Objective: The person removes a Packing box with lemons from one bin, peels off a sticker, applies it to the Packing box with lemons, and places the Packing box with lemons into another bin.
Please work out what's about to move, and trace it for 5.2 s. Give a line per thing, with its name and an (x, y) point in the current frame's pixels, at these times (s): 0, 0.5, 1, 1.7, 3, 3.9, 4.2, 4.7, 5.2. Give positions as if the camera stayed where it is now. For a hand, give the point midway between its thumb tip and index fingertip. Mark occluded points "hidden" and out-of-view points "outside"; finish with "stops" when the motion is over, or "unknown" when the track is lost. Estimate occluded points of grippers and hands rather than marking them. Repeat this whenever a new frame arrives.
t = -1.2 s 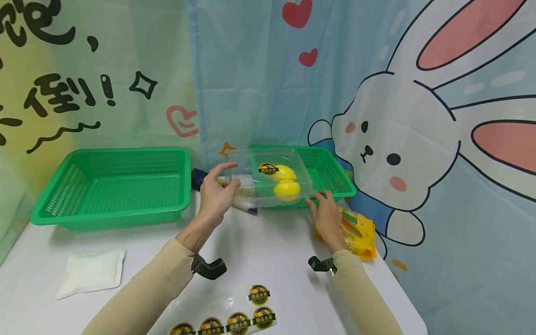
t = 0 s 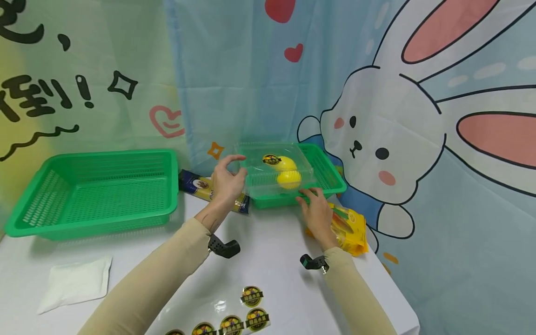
clear plastic box with lemons: (274, 168) (277, 166) (281, 163) (285, 160) (290, 166) (288, 172) stops
left hand: (252, 163) (257, 164) (262, 161) (267, 158) (279, 165) (281, 170) stops

